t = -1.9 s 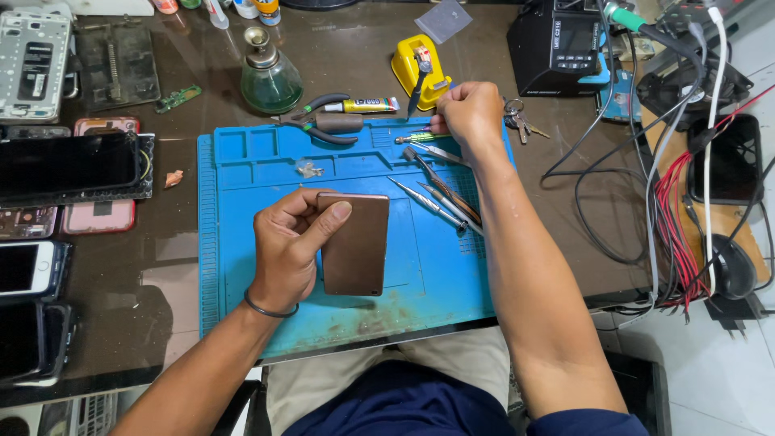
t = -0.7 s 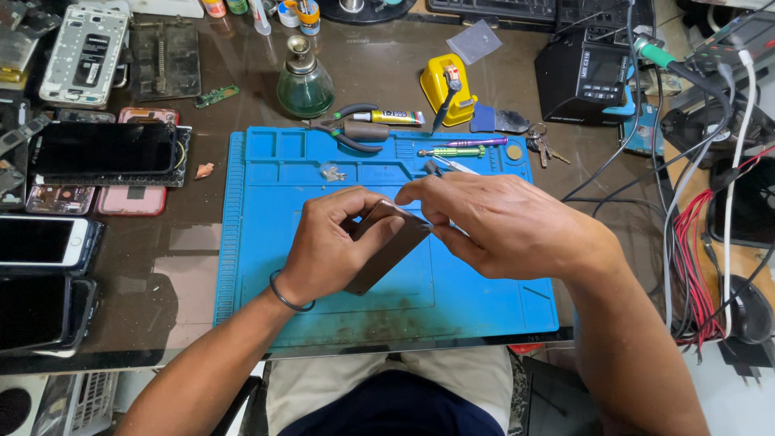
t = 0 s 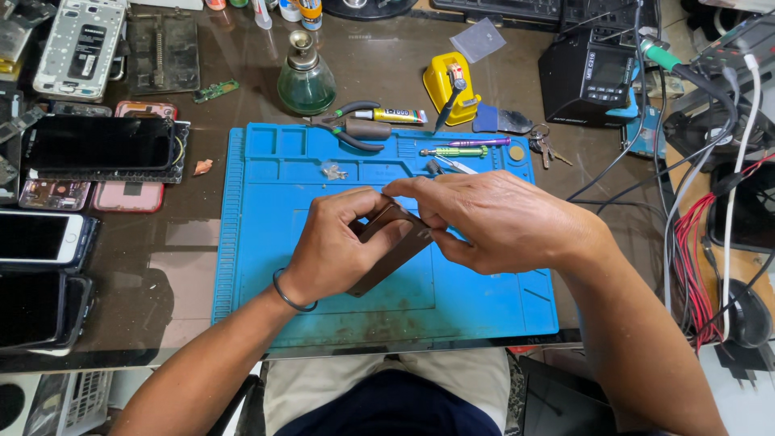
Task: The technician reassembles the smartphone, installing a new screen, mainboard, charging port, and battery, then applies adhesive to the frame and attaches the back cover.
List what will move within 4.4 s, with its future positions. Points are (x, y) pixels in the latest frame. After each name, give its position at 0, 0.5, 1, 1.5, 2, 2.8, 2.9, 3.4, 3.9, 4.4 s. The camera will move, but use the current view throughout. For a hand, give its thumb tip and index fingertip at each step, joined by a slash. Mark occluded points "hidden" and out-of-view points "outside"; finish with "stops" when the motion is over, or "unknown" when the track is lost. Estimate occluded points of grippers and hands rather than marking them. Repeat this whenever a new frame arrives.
left hand: (405, 224)/(399, 228) (406, 225)/(399, 230) (408, 235)/(406, 229) (402, 224)/(402, 222) (404, 226)/(405, 224) (384, 226)/(386, 219) (386, 228)/(389, 219) (387, 220)/(391, 218) stops
right hand: (436, 237)/(389, 195) (425, 241)/(388, 193) (431, 240)/(396, 197) (440, 199)/(443, 192) (415, 230)/(418, 232) (474, 92)/(466, 99) (471, 90)/(465, 98) (472, 90)/(465, 99) (477, 95)/(469, 105) (479, 106)/(479, 109)

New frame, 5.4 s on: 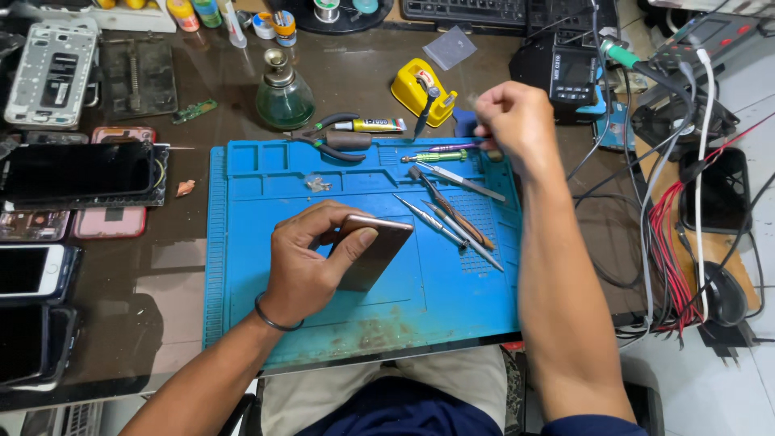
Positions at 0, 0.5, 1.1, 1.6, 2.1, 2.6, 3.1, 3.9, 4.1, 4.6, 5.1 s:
piece of clear tape: (473, 101) (391, 226) hidden hidden hidden hidden hidden hidden hidden hidden hidden
left hand: (374, 230)/(373, 224) (388, 231)/(389, 219) (378, 226)/(384, 217) (380, 228)/(383, 226) (383, 227)/(380, 227) (385, 230)/(380, 228) (389, 239)/(383, 232) (385, 231)/(380, 232) (389, 234)/(381, 234) (385, 234)/(380, 235) (382, 237)/(378, 238)
right hand: (479, 107)/(476, 107) (405, 218)/(385, 217) (386, 221)/(370, 199) (382, 225)/(369, 202) (379, 225)/(369, 203) (379, 222)/(368, 202) (383, 229)/(373, 213) (390, 234)/(383, 218) (384, 219)/(387, 226) (397, 233)/(384, 233) (413, 217)/(380, 222)

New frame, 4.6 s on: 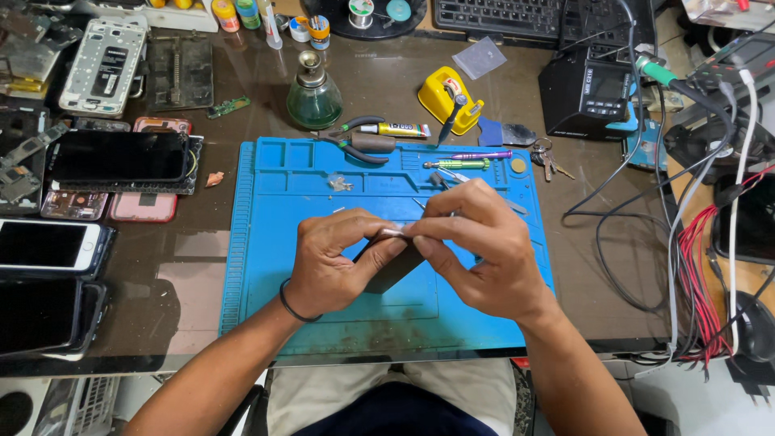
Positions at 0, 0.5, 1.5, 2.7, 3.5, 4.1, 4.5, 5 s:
rose-gold smartphone: (392, 258) (394, 260) (396, 248) (402, 256) (384, 264) (375, 263) (380, 254) (376, 247)
left hand: (405, 236)/(401, 236) (402, 239)/(398, 239) (391, 235)/(389, 224) (393, 250)/(401, 241) (393, 229)/(392, 220) (374, 209)/(374, 208) (367, 205)/(366, 203) (357, 199)/(354, 193)
right hand: (418, 235)/(405, 234) (435, 220)/(401, 224) (413, 254)/(409, 247) (438, 229)/(431, 223) (417, 243)/(409, 234) (435, 223)/(413, 214) (422, 242)/(414, 220) (495, 110)/(486, 98)

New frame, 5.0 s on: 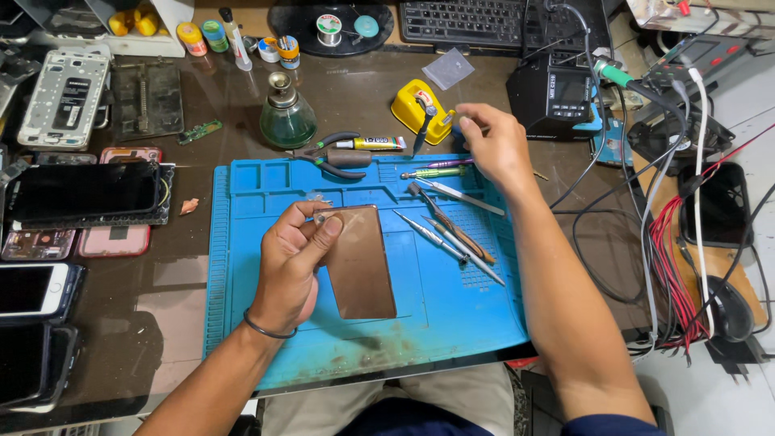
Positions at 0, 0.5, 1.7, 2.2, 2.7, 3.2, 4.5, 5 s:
rose-gold smartphone: (358, 263) (366, 275) (367, 279) (366, 280) (363, 278) (363, 268) (369, 267) (369, 266)
piece of clear tape: hidden hidden (446, 123) (448, 126) (441, 146) (430, 179) (379, 236) hidden
left hand: (336, 216)/(333, 210) (354, 230)/(349, 226) (353, 235)/(349, 229) (355, 237)/(351, 231) (352, 234)/(348, 227) (360, 241)/(357, 229) (376, 241)/(369, 223) (381, 244)/(364, 231)
right hand: (466, 119)/(456, 108) (444, 114)/(441, 118) (448, 128)/(449, 132) (451, 129)/(453, 131) (447, 134)/(449, 137) (430, 181)/(436, 182) (381, 226)/(361, 213) (396, 210)/(356, 211)

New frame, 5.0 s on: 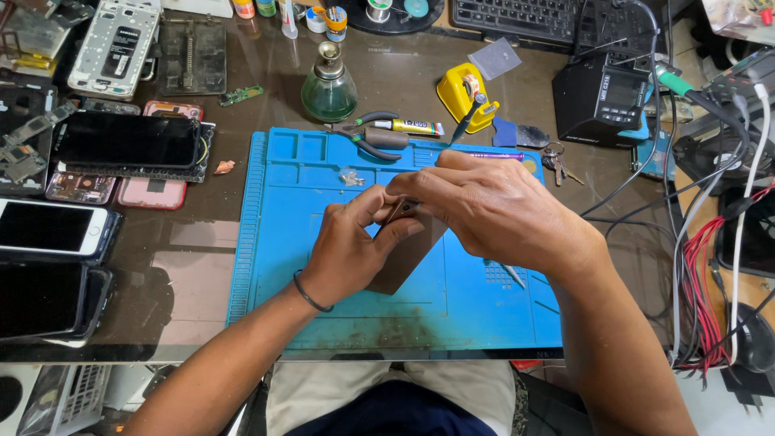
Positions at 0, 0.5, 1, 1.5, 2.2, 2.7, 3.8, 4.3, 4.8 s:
rose-gold smartphone: (406, 246) (407, 247) (410, 247) (412, 249) (422, 261) (421, 265) (405, 263) stops
left hand: (419, 225)/(402, 212) (418, 220)/(414, 213) (419, 217)/(416, 213) (420, 218)/(416, 217) (426, 247)/(418, 237) (428, 256)/(434, 235) (409, 252)/(401, 245) stops
right hand: (441, 193)/(401, 190) (425, 210)/(419, 174) (424, 199)/(427, 208) (420, 199)/(428, 214) (422, 230)/(416, 201) (422, 223)/(424, 210) (493, 100)/(484, 108) (496, 101)/(484, 111) (494, 116)/(489, 113)

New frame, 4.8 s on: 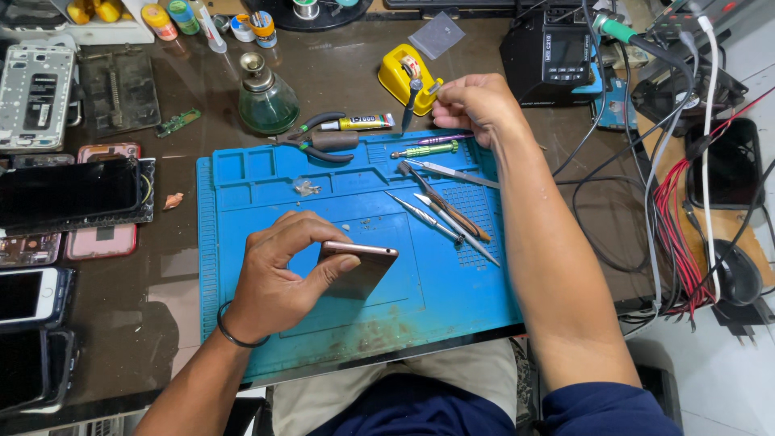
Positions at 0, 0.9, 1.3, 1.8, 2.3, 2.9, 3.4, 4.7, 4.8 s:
piece of clear tape: (434, 88) (436, 90) (438, 91) hidden hidden (451, 108) (392, 228) hidden hidden
left hand: (357, 258)/(347, 250) (355, 255)/(345, 248) (354, 253)/(345, 247) (358, 254)/(345, 249) (360, 254)/(347, 245) (356, 251)/(349, 241) (370, 232)/(372, 212) (375, 234)/(366, 221) (375, 235)/(366, 220)
right hand: (438, 96)/(434, 94) (441, 90)/(441, 91) (442, 97)/(439, 96) (442, 104)/(436, 107) (442, 108)/(434, 108) (461, 114)/(461, 121) (411, 212)/(420, 217) (388, 208)/(364, 176) (393, 207)/(373, 169)

